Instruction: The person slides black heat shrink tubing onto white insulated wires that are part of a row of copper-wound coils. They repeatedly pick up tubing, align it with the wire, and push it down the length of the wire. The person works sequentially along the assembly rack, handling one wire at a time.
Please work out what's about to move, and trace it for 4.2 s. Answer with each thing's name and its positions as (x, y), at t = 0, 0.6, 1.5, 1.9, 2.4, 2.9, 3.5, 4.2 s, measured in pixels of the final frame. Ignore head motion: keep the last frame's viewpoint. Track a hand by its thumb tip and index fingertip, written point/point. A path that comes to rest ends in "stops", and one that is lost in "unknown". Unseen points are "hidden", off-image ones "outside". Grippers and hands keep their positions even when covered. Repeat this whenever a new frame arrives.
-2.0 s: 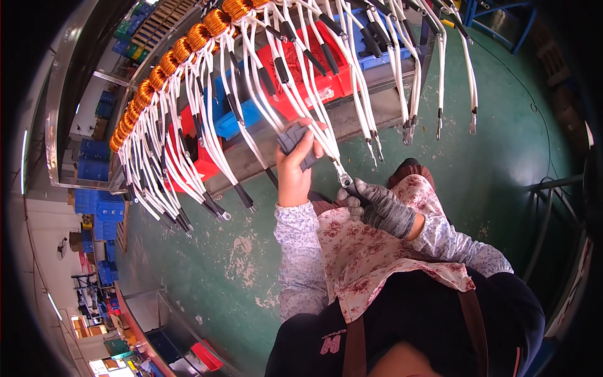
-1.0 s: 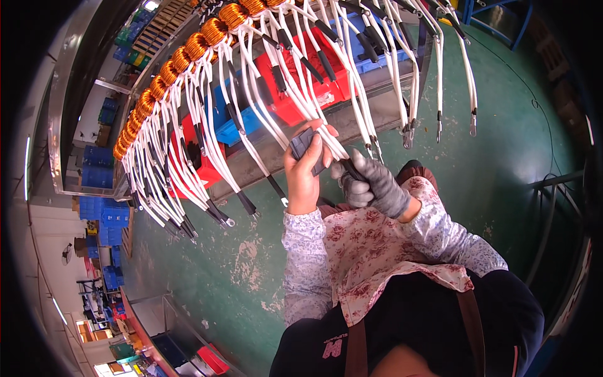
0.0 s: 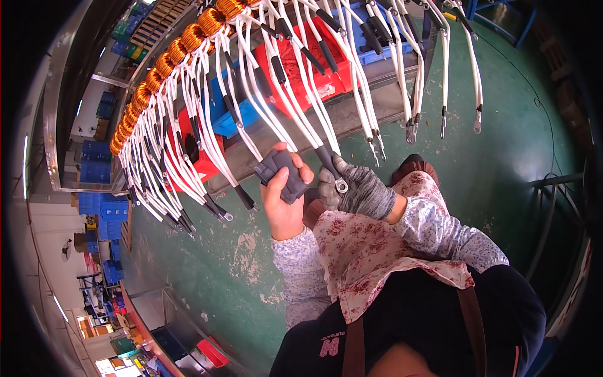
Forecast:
bunch of black heat shrink tubes: (281, 174) (301, 169) (313, 138) (330, 132) (337, 128) (331, 129) stops
black heat shrink tube: hidden (325, 190) (364, 189) (384, 194) (396, 173) (377, 163) (372, 161) (375, 153)
white wire with ring terminal: (318, 107) (318, 107) (318, 96) (331, 91) stops
left hand: (282, 171)/(283, 143) (310, 164)/(301, 144) (329, 129)/(328, 117) (348, 122)/(348, 109) (356, 120)/(351, 107) (350, 123)/(346, 109) stops
right hand: (339, 157)/(325, 168) (331, 191)/(341, 192) (373, 191)/(360, 191) (381, 198)/(375, 185) (388, 175)/(385, 163) (367, 164)/(371, 156) (374, 160)/(366, 172) (379, 147)/(372, 164)

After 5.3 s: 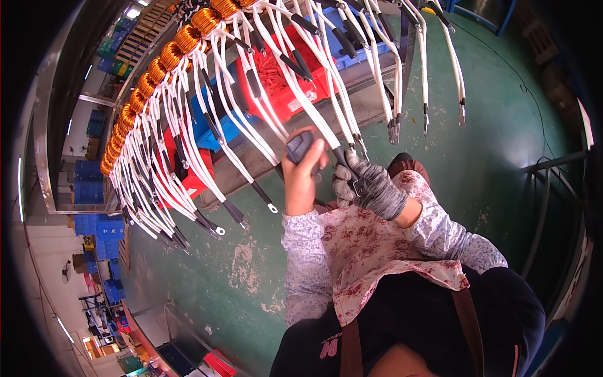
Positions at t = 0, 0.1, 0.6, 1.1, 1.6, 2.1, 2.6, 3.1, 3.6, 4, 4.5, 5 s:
bunch of black heat shrink tubes: (301, 149) (289, 163) (340, 169) (322, 133) (330, 124) (331, 122) (332, 120) (332, 122) (311, 149) (346, 152) (341, 145) (335, 126)
black heat shrink tube: hidden hidden (358, 160) (369, 177) (374, 180) (375, 167) (369, 148) (362, 139) (356, 149) hidden hidden hidden
black heat shrink tube: hidden hidden hidden hidden hidden hidden hidden hidden hidden (363, 146) (394, 169) (376, 171)
white wire with ring terminal: (337, 108) (337, 108) (337, 108) (337, 108) (344, 94) (341, 92) (339, 88) (339, 88) (338, 101) (329, 86) stops
white wire with ring terminal: (347, 105) (347, 105) (347, 105) (347, 105) (347, 105) (347, 105) (347, 105) (347, 105) (347, 105) (347, 105) (347, 105) (353, 93)
left hand: (317, 142)/(314, 130) (299, 156)/(297, 135) (357, 168)/(348, 153) (339, 126)/(331, 118) (350, 117)/(345, 108) (352, 116)/(349, 109) (353, 115)/(350, 108) (352, 116)/(349, 110) (316, 144)/(317, 122) (365, 156)/(355, 133) (355, 143)/(346, 129) (349, 120)/(348, 110)
right hand: (354, 150)/(342, 165) (341, 163)/(335, 168) (364, 155)/(354, 142) (378, 176)/(366, 180) (379, 179)/(367, 181) (374, 166)/(364, 163) (373, 132)/(374, 157) (373, 135)/(353, 151) (361, 149)/(348, 151) (366, 153)/(369, 135) (390, 146)/(381, 146) (382, 162)/(367, 168)

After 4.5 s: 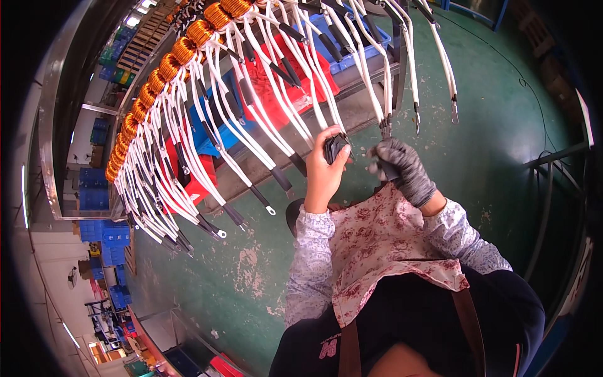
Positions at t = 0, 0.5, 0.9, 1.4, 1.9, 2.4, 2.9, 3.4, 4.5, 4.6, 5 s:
bunch of black heat shrink tubes: (334, 148) (328, 130) (329, 122) (329, 121) (332, 121) (328, 121) (328, 122) (327, 125) (351, 172) (351, 179) (358, 213)
black heat shrink tube: (388, 170) (372, 173) (375, 177) (376, 180) (374, 158) (364, 146) (361, 144) (360, 151) (352, 139) stops
black heat shrink tube: hidden hidden hidden hidden hidden hidden hidden hidden (379, 177) (379, 175) (396, 158)
white wire with ring terminal: (332, 102) (337, 97) (339, 93) (339, 93) (339, 91) (336, 92) (335, 91) (334, 92) (336, 100) stops
left hand: (348, 146)/(340, 132) (342, 123)/(341, 114) (345, 114)/(346, 110) (347, 116)/(348, 110) (351, 115)/(352, 115) (347, 116)/(349, 116) (347, 116)/(348, 116) (347, 119)/(346, 119) (361, 163)/(363, 153) (361, 170)/(364, 163) (367, 211)/(367, 207)
right hand: (383, 148)/(374, 147) (376, 164)/(363, 170) (377, 177)/(362, 180) (378, 176)/(363, 181) (376, 150)/(361, 157) (367, 136)/(367, 157) (367, 134)/(369, 151) (368, 136)/(350, 147) (383, 156)/(376, 153) (386, 151)/(375, 149) (402, 147)/(396, 140)

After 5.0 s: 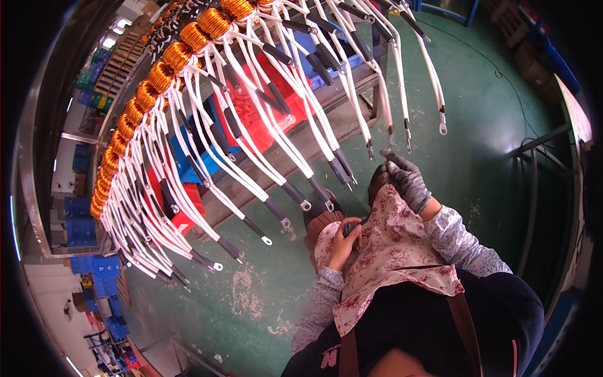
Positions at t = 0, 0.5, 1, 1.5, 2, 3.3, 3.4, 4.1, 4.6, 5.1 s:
bunch of black heat shrink tubes: (351, 229) (358, 217) (369, 222) (359, 221) (355, 114) (349, 124) (349, 124) (357, 156) (351, 136) (371, 113)
black heat shrink tube: (385, 172) (384, 168) (386, 171) (374, 169) (396, 171) (389, 160) (387, 157) (383, 139) stops
black heat shrink tube: hidden hidden hidden hidden hidden hidden hidden hidden (417, 159) (398, 173)
white wire with ring terminal: (356, 106) (367, 105) (362, 101) (358, 108) (383, 83) (381, 86) (380, 87) (414, 86) stops
white wire with ring terminal: (385, 102) (385, 102) (385, 102) (385, 102) (385, 102) (385, 102) (385, 102) (385, 102) (385, 102) (393, 91)
left hand: (361, 226)/(360, 222) (372, 217)/(368, 207) (381, 220)/(379, 212) (374, 216)/(366, 210) (371, 103)/(373, 100) (363, 107)/(368, 105) (363, 107)/(367, 105) (376, 152)/(358, 118) (365, 131)/(358, 116) (391, 110)/(385, 101)
right hand: (391, 160)/(384, 153) (392, 163)/(378, 166) (393, 165)/(379, 172) (380, 164)/(363, 166) (403, 167)/(382, 168) (395, 145)/(371, 150) (392, 144)/(369, 149) (388, 162)/(394, 134) (426, 154)/(412, 149) (405, 168)/(389, 179)

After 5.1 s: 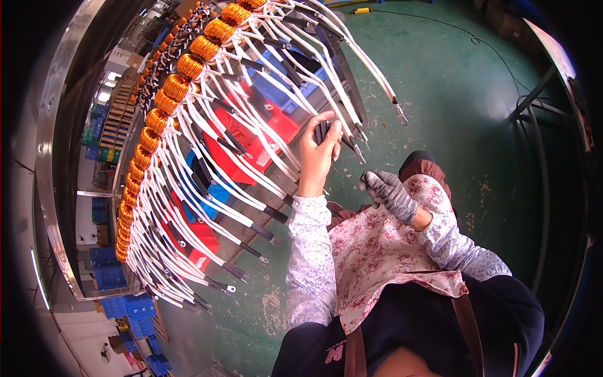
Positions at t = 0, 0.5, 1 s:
bunch of black heat shrink tubes: (322, 132) (322, 128) (327, 119)
white wire with ring terminal: (335, 106) (330, 108) (324, 100)

